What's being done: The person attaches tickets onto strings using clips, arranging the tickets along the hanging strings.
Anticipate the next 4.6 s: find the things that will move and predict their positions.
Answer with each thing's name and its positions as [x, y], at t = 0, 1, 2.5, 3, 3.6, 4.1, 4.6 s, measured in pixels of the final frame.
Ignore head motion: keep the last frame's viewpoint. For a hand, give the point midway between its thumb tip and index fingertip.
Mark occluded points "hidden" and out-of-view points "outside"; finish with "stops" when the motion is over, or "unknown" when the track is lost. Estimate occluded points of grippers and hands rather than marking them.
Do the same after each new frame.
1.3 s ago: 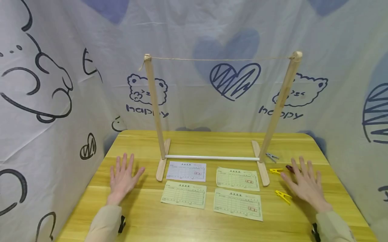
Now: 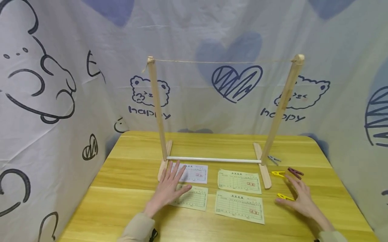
yellow plastic clip: [285, 198] [285, 197] [279, 192] [279, 191] [279, 189] [279, 187] [278, 183]
left hand: [187, 173] [200, 186] stops
right hand: [275, 184] [277, 195] [275, 190] [275, 189] [276, 187] [275, 185] [275, 181]

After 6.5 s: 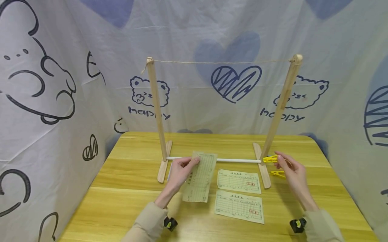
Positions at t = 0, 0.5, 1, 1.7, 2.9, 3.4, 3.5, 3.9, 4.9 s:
pale green paper ticket: [199, 177] [197, 169] [196, 161] [192, 153] [184, 129] [180, 121] [179, 119] [176, 112] [173, 101]
yellow plastic clip: [270, 159] [266, 148] [257, 133] [243, 115] [216, 87] [203, 74] [201, 71] [191, 62] [176, 50]
left hand: [198, 159] [194, 151] [188, 143] [182, 135] [173, 113] [169, 104] [168, 102] [166, 94] [163, 83]
right hand: [271, 153] [267, 143] [257, 131] [244, 111] [215, 84] [202, 73] [200, 70] [190, 61] [174, 48]

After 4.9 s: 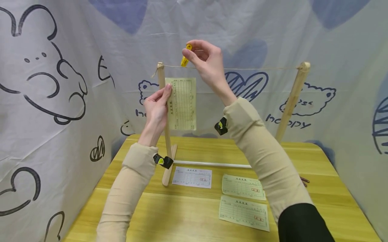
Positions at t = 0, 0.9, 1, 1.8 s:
yellow plastic clip: [186, 56] [180, 57] [180, 57] [179, 62]
right hand: [184, 53] [177, 52] stops

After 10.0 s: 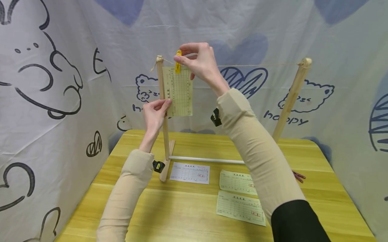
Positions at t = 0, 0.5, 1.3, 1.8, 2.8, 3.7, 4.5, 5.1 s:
left hand: [171, 101] [171, 115] [175, 134] [180, 148] [192, 167] [196, 176] [196, 173] [198, 178]
right hand: [176, 57] [187, 56] [218, 87] [234, 119] [247, 158] [269, 169] [282, 176] [279, 180]

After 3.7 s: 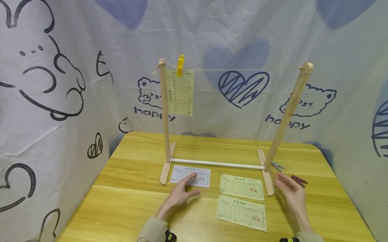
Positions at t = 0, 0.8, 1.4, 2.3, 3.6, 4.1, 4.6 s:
left hand: [197, 179] [196, 176] [198, 181] [198, 180] [196, 176] [208, 176] [209, 177]
right hand: [270, 174] [283, 181] [281, 185] [282, 184] stops

